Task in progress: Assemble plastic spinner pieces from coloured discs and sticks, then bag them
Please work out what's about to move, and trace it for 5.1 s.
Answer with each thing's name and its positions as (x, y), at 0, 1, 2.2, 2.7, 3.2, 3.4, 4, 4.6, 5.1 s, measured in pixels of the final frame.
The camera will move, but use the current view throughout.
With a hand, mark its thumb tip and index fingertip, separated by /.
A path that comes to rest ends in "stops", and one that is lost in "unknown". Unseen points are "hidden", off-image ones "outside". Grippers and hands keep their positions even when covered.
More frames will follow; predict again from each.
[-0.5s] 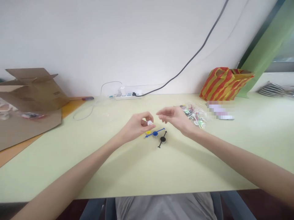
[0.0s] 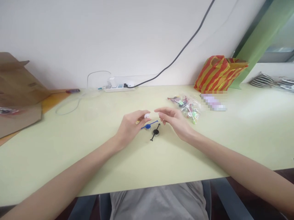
white plastic spinner: (147, 116) (150, 121) (151, 122) (151, 122) (150, 124) (151, 124) (151, 122) (155, 122) (159, 116)
left hand: (150, 118)/(151, 115) (155, 125)/(151, 123) (157, 126)/(150, 133) (157, 125)/(155, 131) (158, 126)/(156, 130) (157, 127)/(156, 130) (155, 123)/(155, 130) (155, 123)/(157, 137) (150, 119)/(155, 125)
right hand: (158, 114)/(155, 113) (153, 121)/(152, 122) (158, 122)/(153, 126) (159, 124)/(150, 125) (159, 124)/(149, 124) (159, 124)/(152, 126) (155, 131)/(152, 126) (155, 125)/(154, 124) (159, 118)/(160, 118)

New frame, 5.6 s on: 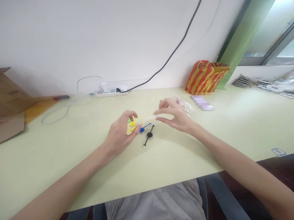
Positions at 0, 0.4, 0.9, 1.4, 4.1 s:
white plastic spinner: (155, 116) (152, 126) (155, 132) (163, 134) (158, 135)
left hand: (139, 124)/(138, 119) (144, 130)/(148, 130) (145, 133)/(150, 134) (142, 131)/(148, 130) (88, 118)/(88, 112)
right hand: (157, 119)/(154, 117) (154, 128)/(151, 128) (152, 131)/(149, 135) (161, 135)/(162, 138) outside

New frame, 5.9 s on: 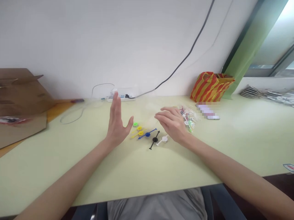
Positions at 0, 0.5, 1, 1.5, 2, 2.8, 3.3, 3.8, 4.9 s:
small clear plastic bag: (148, 114) (146, 123) (146, 122) (147, 118) (148, 114) (147, 113) (150, 122) (144, 120) (147, 125)
left hand: (134, 117)/(121, 97) (137, 121)/(136, 125) (135, 122)/(135, 126) (137, 121)/(142, 114) (137, 121)/(144, 105) (125, 123)/(147, 108) (128, 124)/(150, 114) (124, 121)/(132, 114) (143, 128)/(154, 112)
right hand: (161, 118)/(155, 120) (158, 122)/(154, 128) (157, 124)/(155, 128) (158, 119)/(156, 122) (157, 118)/(158, 118) (162, 118)/(149, 112) (159, 118)/(153, 117) (159, 121)/(159, 125) (151, 124)/(139, 119)

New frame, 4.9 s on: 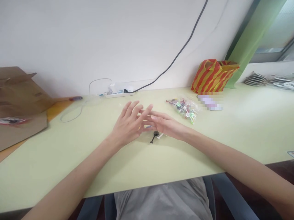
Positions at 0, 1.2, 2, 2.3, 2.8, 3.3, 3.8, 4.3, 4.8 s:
white plastic spinner: (161, 135) (157, 110) (146, 114) hidden hidden hidden hidden hidden hidden
black plastic spinner: (156, 134) (156, 134) (156, 134) (156, 134) (156, 134) (156, 134) (156, 134) (156, 133) (154, 117)
small clear plastic bag: (146, 119) (145, 115) (145, 117) (146, 120) (146, 122) (147, 126) (149, 126) (137, 112) (138, 115)
left hand: (143, 122)/(153, 106) (137, 120)/(142, 104) (143, 123)/(144, 103) (144, 123)/(148, 104) (140, 122)/(151, 106) (143, 123)/(152, 107) (143, 123)/(155, 112) (129, 111)/(135, 106) (131, 113)/(134, 115)
right hand: (150, 118)/(137, 113) (163, 112)/(167, 116) (160, 116)/(155, 119) (157, 118)/(153, 122) (155, 119)/(152, 122) (158, 117)/(154, 120) (157, 119)/(151, 123) (161, 131)/(163, 130) (160, 113)/(159, 116)

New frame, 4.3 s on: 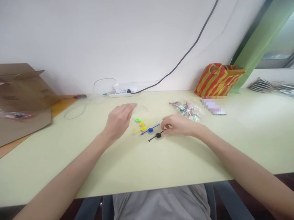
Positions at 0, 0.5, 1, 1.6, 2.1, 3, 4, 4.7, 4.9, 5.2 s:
black plastic spinner: (158, 135) (157, 118) (159, 114) (156, 117) (152, 121) (152, 126) (122, 113) (132, 112) (134, 114) (138, 116)
blue plastic spinner: (151, 130) (151, 130) (151, 130) (151, 130) (151, 130) (151, 130) (151, 131) (164, 100) (161, 105) (154, 112)
small clear plastic bag: (140, 112) (141, 115) (143, 117) (149, 120) (150, 121) (152, 126) (123, 111) (138, 108) (141, 110) (145, 111)
left hand: (133, 111)/(138, 106) (135, 114)/(137, 116) (136, 114)/(137, 116) (143, 120)/(146, 120) (144, 120)/(149, 117) (148, 123)/(156, 122) (118, 100)/(121, 100) (132, 109)/(135, 111) (133, 110)/(137, 112) (135, 112)/(139, 112)
right hand: (164, 133)/(165, 133) (164, 114)/(163, 118) (167, 110)/(166, 115) (163, 115)/(162, 120) (159, 119)/(157, 124) (160, 124)/(154, 128) (159, 126)/(157, 128) (174, 100)/(175, 102) (173, 103)/(172, 105) (166, 110)/(164, 113)

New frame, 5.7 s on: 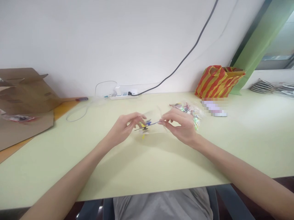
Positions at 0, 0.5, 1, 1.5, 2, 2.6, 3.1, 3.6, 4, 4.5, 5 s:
white plastic spinner: hidden hidden hidden hidden hidden hidden (125, 118) (130, 122) (132, 130) (137, 136) (138, 141)
black plastic spinner: (145, 127) (134, 116) (126, 113) (135, 123) (141, 126) (147, 133) (123, 112) (132, 119) (134, 123) (140, 130) (141, 136)
blue plastic spinner: (148, 123) (131, 116) (123, 115) (133, 123) (139, 126) (144, 132) (121, 115) (128, 125) (130, 130) (136, 135) (136, 140)
yellow plastic spinner: (145, 131) (145, 131) (146, 131) (164, 110) (155, 118) (146, 128) (115, 109) (125, 118) (128, 120) (136, 126) (138, 128)
yellow plastic spinner: (143, 126) (143, 126) (143, 126) (143, 126) (143, 126) (143, 126) (143, 126) (141, 128) (141, 127) (148, 125) (163, 107)
small clear plastic bag: (150, 121) (130, 110) (122, 107) (141, 118) (146, 122) (151, 130) (118, 109) (127, 119) (131, 126) (138, 131) (140, 134)
left hand: (141, 118)/(146, 121) (128, 105)/(132, 108) (120, 104)/(119, 108) (133, 114)/(133, 118) (139, 117)/(141, 120) (146, 123)/(149, 127) (114, 103)/(114, 108) (123, 107)/(120, 111) (129, 109)/(124, 112) (141, 116)/(138, 112) (144, 119)/(144, 119)
right hand: (162, 121)/(160, 124) (164, 119)/(155, 114) (150, 138)/(150, 141) (174, 104)/(170, 106) (163, 112)/(160, 113) (157, 126)/(158, 131) (155, 131)/(146, 129) (153, 131)/(152, 132) (150, 127)/(151, 129) (155, 121)/(153, 125) (176, 101)/(176, 106)

